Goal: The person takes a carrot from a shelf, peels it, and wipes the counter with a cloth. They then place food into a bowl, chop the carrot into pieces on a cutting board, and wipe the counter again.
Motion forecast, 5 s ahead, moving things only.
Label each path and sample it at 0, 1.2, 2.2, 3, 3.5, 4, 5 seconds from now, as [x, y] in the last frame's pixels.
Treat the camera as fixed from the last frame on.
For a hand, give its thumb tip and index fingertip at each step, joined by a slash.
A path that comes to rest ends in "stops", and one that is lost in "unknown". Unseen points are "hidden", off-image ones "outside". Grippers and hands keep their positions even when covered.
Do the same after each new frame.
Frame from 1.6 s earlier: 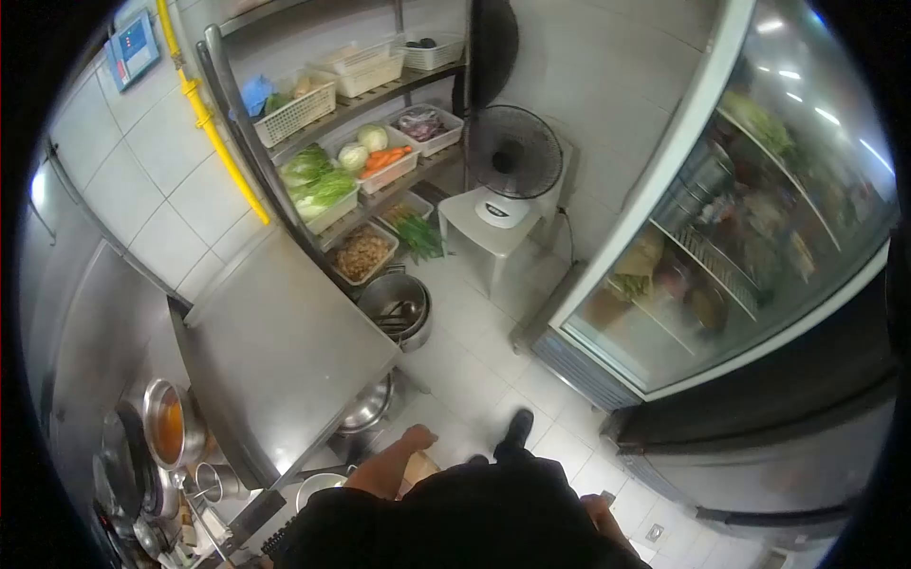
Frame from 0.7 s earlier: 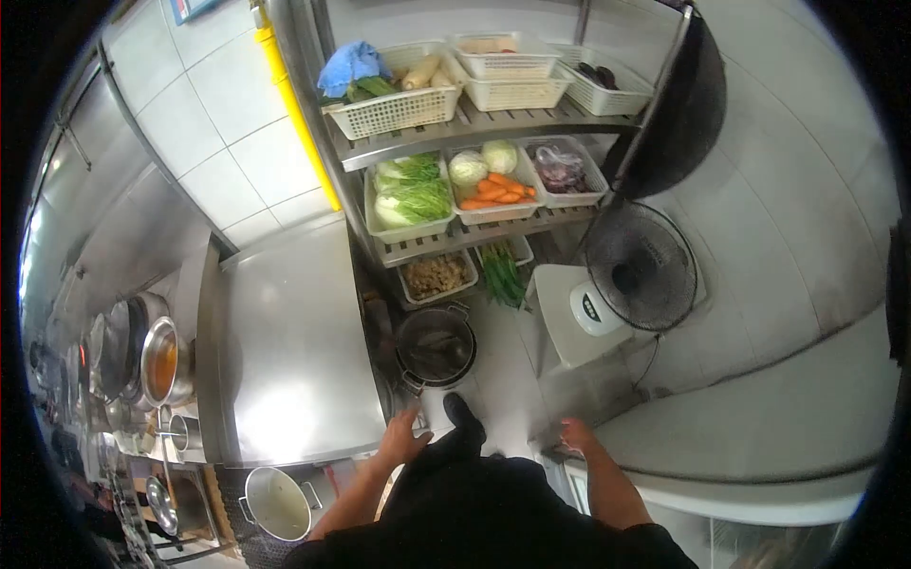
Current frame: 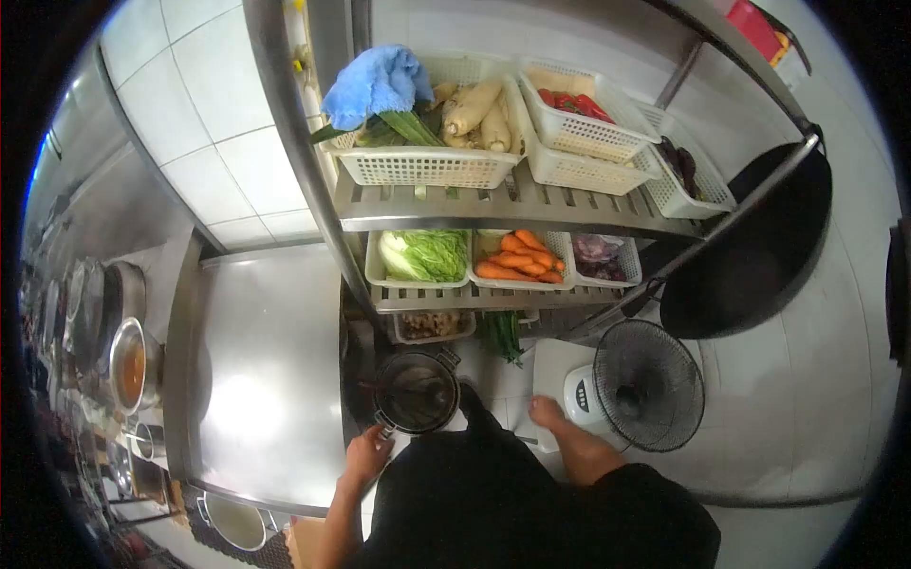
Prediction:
large orange carrot: hidden hidden [489, 266] [438, 347] [291, 552] outside outside
left hand: [391, 443]/[383, 427] [434, 499]/[427, 504] [449, 507]/[442, 515] [409, 532]/[405, 535] outside outside outside
right hand: [529, 410]/[530, 405] [564, 239]/[576, 226] [489, 257]/[483, 241] [408, 363]/[404, 368] outside [358, 541]/[362, 533] outside

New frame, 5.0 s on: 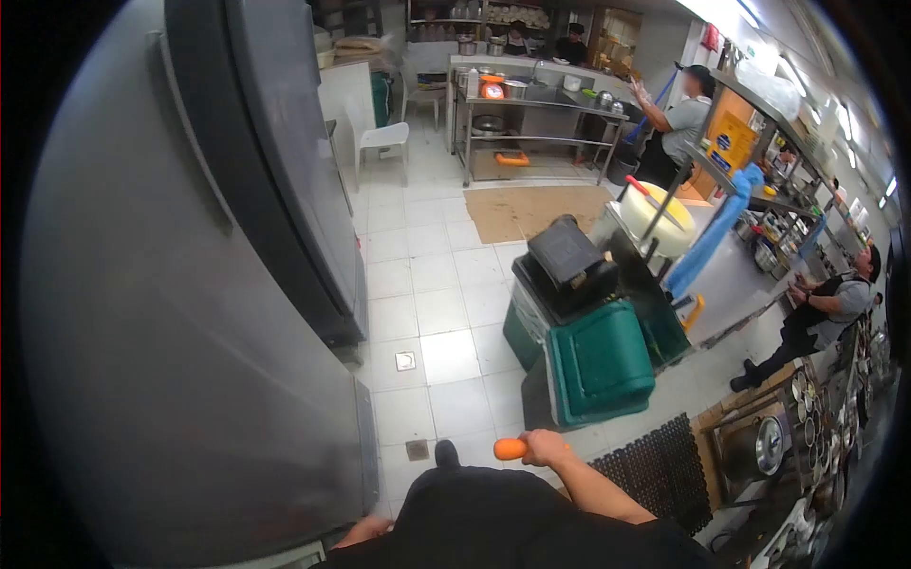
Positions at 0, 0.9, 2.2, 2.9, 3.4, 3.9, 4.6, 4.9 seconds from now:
large orange carrot: [512, 448] [378, 299] [487, 176] [665, 187] [688, 218] stops
red-handled kitchen knife: [653, 202] [653, 202] [653, 202] [653, 201] [657, 206] [659, 211] [599, 189] [579, 190]
beige wiping cloth: hidden hidden [722, 219] [722, 219] [722, 219] [718, 220] [692, 226] [642, 208]
left hand: [393, 518]/[392, 527] [388, 301]/[379, 308] [491, 172]/[485, 177] [659, 182]/[663, 184] [698, 216]/[704, 219] [720, 225]/[721, 226] [684, 224]/[687, 227] [631, 199]/[632, 210]
right hand: [524, 461]/[522, 441] [487, 218]/[491, 203] [581, 169]/[591, 174] [647, 186]/[645, 193] [647, 192]/[644, 190] [642, 190]/[641, 191] [588, 172]/[588, 172] [573, 176]/[572, 175]

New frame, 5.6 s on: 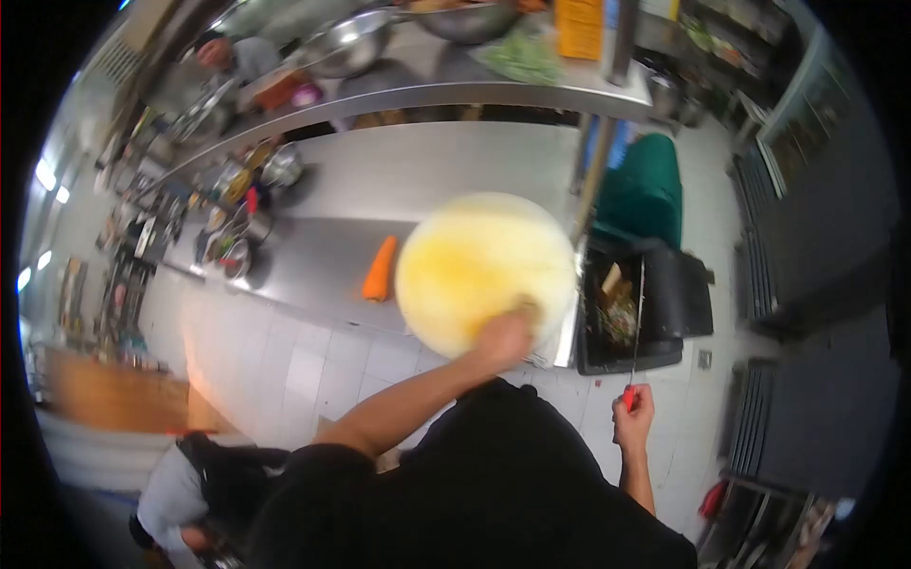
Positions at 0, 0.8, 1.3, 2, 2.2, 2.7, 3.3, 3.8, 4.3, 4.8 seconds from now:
large orange carrot: [379, 270] [379, 270] [379, 270] [378, 262] [355, 285] [292, 403] [289, 393] [301, 449] [310, 443] [284, 430]
red-handled kitchen knife: [635, 341] [502, 314] [450, 296] [504, 247] [514, 262] stops
beige wiping cloth: [518, 316] [424, 261] [397, 302] [315, 260] [315, 260] [314, 255] [364, 330] [340, 265] stops
left hand: [532, 331]/[522, 327] [374, 270]/[414, 243] [309, 304]/[372, 264] [382, 283]/[369, 268] [350, 305]/[348, 281] [288, 409]/[294, 403] [282, 396]/[290, 393] [302, 444]/[308, 451] [309, 443]/[320, 452] [279, 425]/[290, 438]
right hand: [617, 402]/[626, 398] [526, 363]/[532, 349] [477, 342]/[484, 357] [486, 296]/[501, 275] [382, 316]/[384, 292] [309, 276]/[311, 257] [341, 319]/[359, 314] [256, 247]/[264, 234] [223, 215]/[225, 213] [232, 184]/[236, 170]

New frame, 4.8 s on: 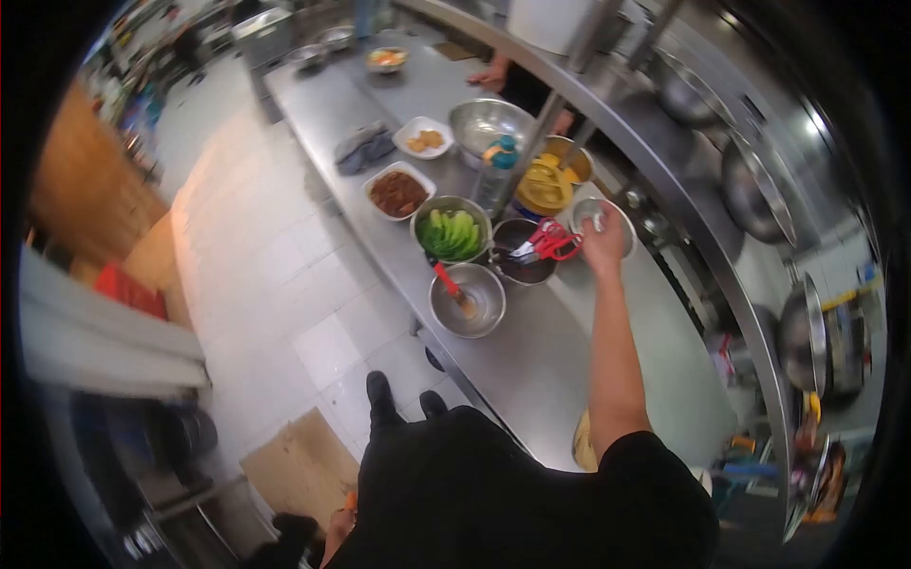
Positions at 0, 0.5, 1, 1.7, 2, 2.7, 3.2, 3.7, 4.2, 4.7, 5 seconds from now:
large orange carrot: [350, 502] [362, 444] [379, 378] [309, 393] [312, 360] [492, 488] outside outside outside [673, 547] [639, 524]
black-handled vegetable peeler: [799, 402] [799, 402] [799, 402] hidden hidden [573, 555] outside outside outside outside [650, 561]
left hand: [350, 498]/[357, 515] [368, 350]/[350, 371] [402, 377]/[372, 394] [313, 394]/[306, 400] [312, 366]/[311, 360] [493, 497]/[498, 493] outside outside outside [686, 559]/[685, 557] [654, 537]/[657, 534]
right hand: [584, 218]/[600, 203] [622, 368]/[632, 356] [805, 427]/[819, 415] [780, 449]/[795, 440] [763, 440]/[776, 440] [577, 563]/[583, 557] outside outside outside outside [659, 567]/[657, 559]

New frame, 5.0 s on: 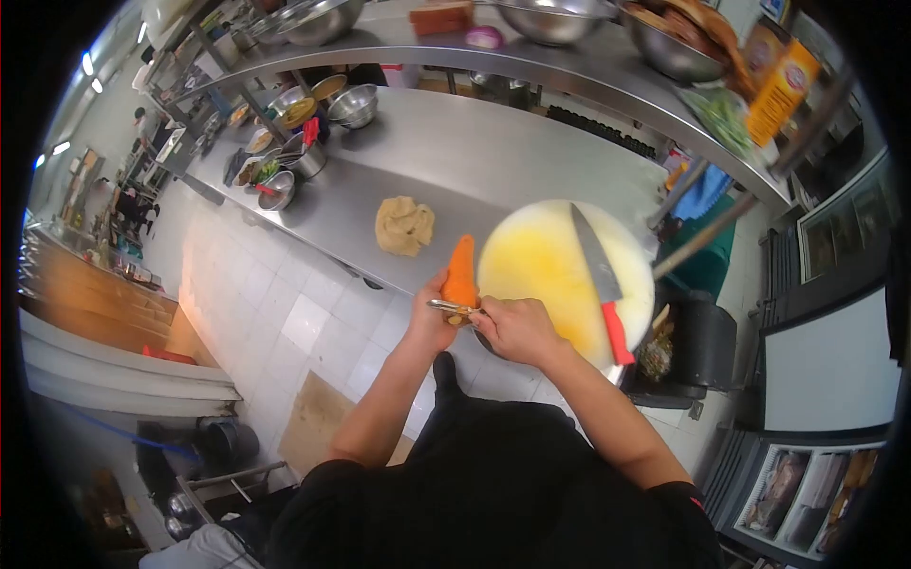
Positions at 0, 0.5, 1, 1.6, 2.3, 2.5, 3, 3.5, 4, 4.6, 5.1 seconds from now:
large orange carrot: [460, 279] [404, 245] [408, 216] [407, 219] [404, 219] [395, 213] [391, 228] [394, 225] [400, 220] [402, 221] [399, 228]
black-handled vegetable peeler: [457, 307] [447, 219] [422, 218] [391, 228] [382, 232] [378, 224] [441, 220] [422, 220] [387, 229] stops
left hand: [441, 269]/[464, 273] [394, 233]/[414, 243] [397, 206]/[411, 213] [398, 210]/[413, 221] [395, 207]/[408, 220] [387, 201]/[401, 214] [384, 214]/[399, 230] [387, 212]/[402, 226] [392, 211]/[404, 225] stops
right hand: [477, 315]/[490, 312] [444, 220]/[460, 238] [425, 219]/[433, 242] [395, 229]/[410, 241] [383, 234]/[398, 243] [379, 229]/[394, 237] [435, 215]/[444, 238] [419, 219]/[430, 240] [393, 227]/[407, 242] stops

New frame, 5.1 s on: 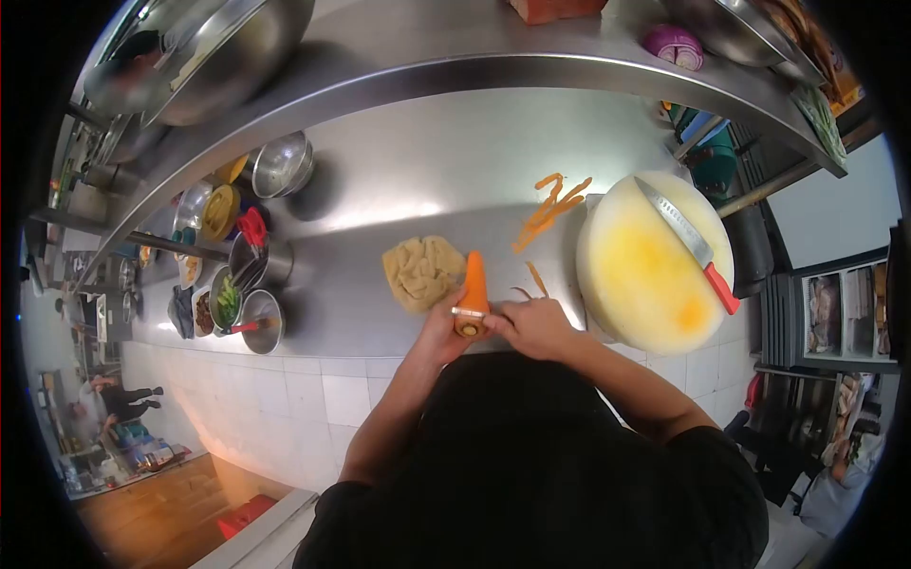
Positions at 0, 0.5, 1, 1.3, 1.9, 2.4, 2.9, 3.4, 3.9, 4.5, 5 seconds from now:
large orange carrot: [473, 293] [473, 303] [476, 302] [476, 290] [473, 295] [477, 296] [477, 304] [481, 304] [479, 304] [486, 310] [480, 298]
black-handled vegetable peeler: [475, 314] [487, 282] [510, 254] [480, 307] [479, 300] [475, 326] [478, 308] [491, 283] [516, 259] [521, 260] [482, 305]
left hand: [459, 286]/[481, 290] [463, 290]/[487, 297] [464, 289]/[489, 297] [462, 279]/[485, 285] [459, 284]/[483, 289] [460, 285]/[484, 290] [468, 290]/[490, 295] [471, 289]/[492, 294] [462, 292]/[488, 299] [467, 308]/[489, 304] [460, 310]/[469, 280]
right hand: [490, 312]/[508, 319] [498, 290]/[515, 298] [510, 262]/[526, 277] [493, 309]/[508, 309] [493, 305]/[509, 306] [488, 329]/[509, 328] [496, 306]/[515, 310] [505, 291]/[520, 300] [512, 257]/[528, 274] [519, 260]/[535, 275] [499, 313]/[519, 313]

